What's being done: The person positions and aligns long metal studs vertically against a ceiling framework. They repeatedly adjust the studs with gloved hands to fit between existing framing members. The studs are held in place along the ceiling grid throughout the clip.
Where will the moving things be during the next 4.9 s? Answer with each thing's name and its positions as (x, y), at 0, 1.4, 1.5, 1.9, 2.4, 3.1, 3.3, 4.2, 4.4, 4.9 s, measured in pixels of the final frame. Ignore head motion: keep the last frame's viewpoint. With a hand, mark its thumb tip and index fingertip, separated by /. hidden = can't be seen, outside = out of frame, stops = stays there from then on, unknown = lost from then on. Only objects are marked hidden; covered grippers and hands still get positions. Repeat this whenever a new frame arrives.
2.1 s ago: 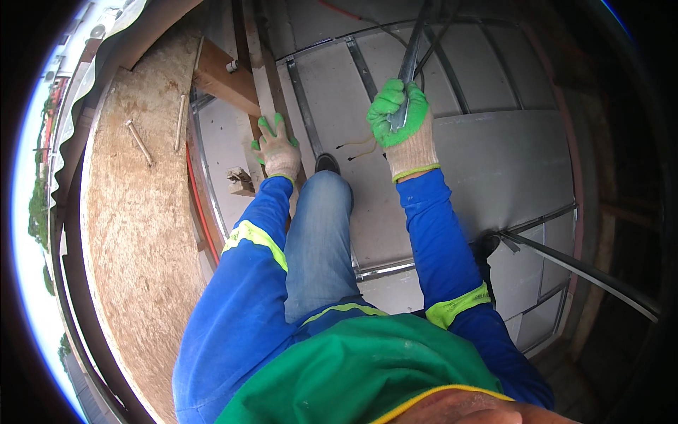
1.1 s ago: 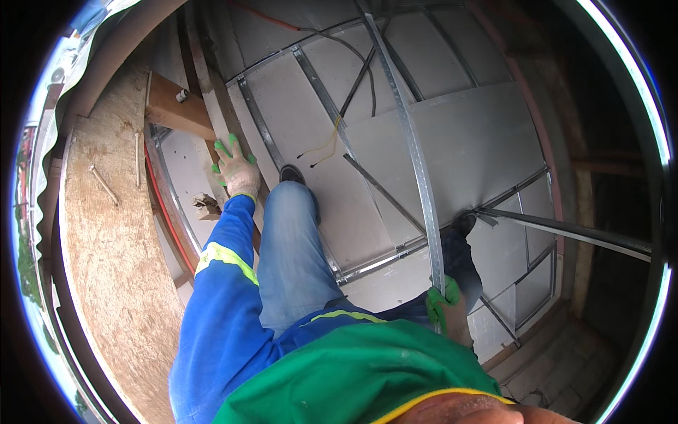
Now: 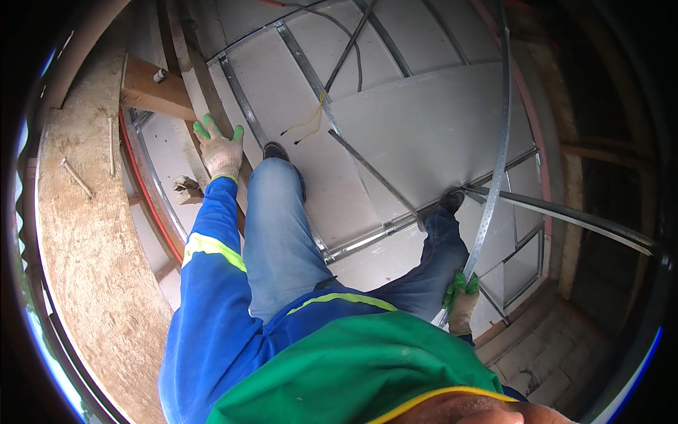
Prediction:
long silver metal stud: (498, 175) (486, 166) (487, 195) (439, 200) (445, 203) (460, 202) (459, 190) (464, 190) (457, 191) (494, 186)
right hand: (458, 274)/(459, 274) (485, 231)/(484, 235) (479, 206)/(476, 211) (426, 199)/(427, 205) (428, 212)/(430, 212) (446, 202)/(445, 205) (450, 196)/(449, 196) (429, 209)/(427, 211) (420, 213)/(418, 215) (465, 228)/(464, 230)

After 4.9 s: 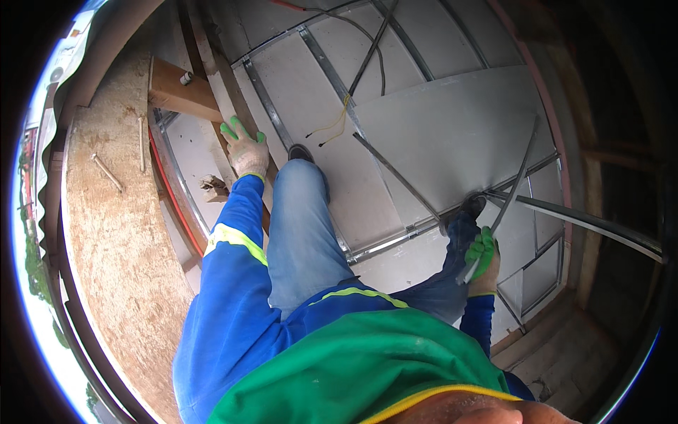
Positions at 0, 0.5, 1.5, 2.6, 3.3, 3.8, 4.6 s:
long silver metal stud: (514, 191) (458, 146) (411, 145) (400, 150) stops
right hand: (485, 233)/(484, 234) (485, 302)/(490, 306) (466, 284)/(473, 290) (459, 275)/(471, 280) stops

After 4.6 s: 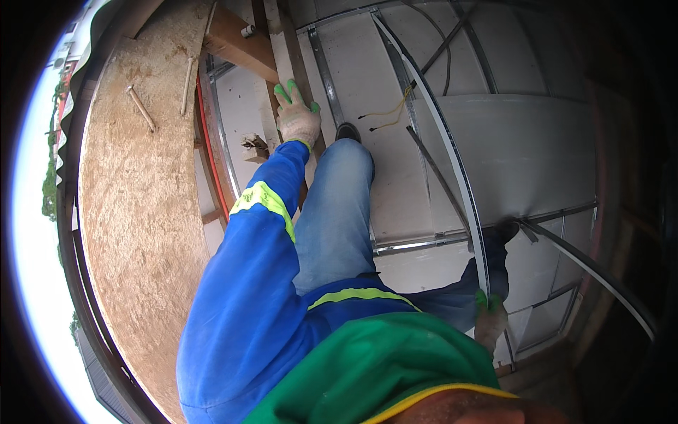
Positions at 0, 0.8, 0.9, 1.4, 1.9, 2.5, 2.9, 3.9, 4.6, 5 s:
long silver metal stud: (453, 154) (452, 155) (454, 150) (414, 103) (407, 101) (397, 103) (398, 99) (405, 107) (461, 62) (450, 22)
left hand: (313, 105)/(289, 82) (313, 108)/(289, 85) (314, 108)/(288, 85) (424, 95)/(404, 88) (404, 62)/(396, 61) (399, 56)/(394, 55) (405, 62)/(397, 57) (407, 72)/(403, 70) (471, 63)/(464, 59) (461, 35)/(456, 35)
right hand: (480, 294)/(486, 303) (477, 297)/(485, 306) (478, 296)/(486, 305) (443, 199)/(447, 188) (423, 165)/(420, 146) (402, 168)/(407, 145) (401, 169)/(413, 142) (404, 195)/(416, 161) (456, 111)/(451, 104) (446, 59)/(438, 65)

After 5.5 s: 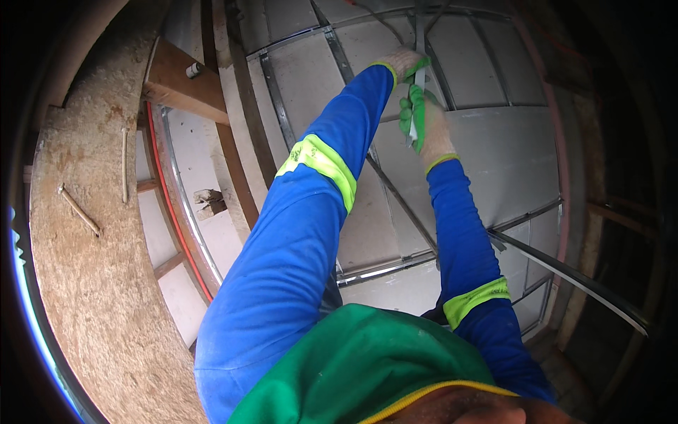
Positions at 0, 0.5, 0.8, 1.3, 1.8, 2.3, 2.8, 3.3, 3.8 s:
long silver metal stud: (421, 48) (434, 174) (389, 193) (393, 188) (426, 154) (437, 64) (421, 42) (419, 35) (424, 25)
left hand: (428, 61)/(422, 62) (327, 46)/(346, 54) (326, 58)/(333, 71) (341, 43)/(352, 55) (430, 103)/(421, 103) (436, 110)/(426, 108) (441, 102)/(434, 93) (432, 90)/(432, 88) (411, 66)/(426, 64)
right hand: (413, 93)/(406, 93) (503, 350)/(512, 338) (473, 366)/(477, 361) (437, 362)/(441, 358) (435, 300)/(442, 269) (432, 76)/(432, 67) (421, 58)/(418, 59) (416, 55)/(413, 55) (420, 33)/(416, 43)

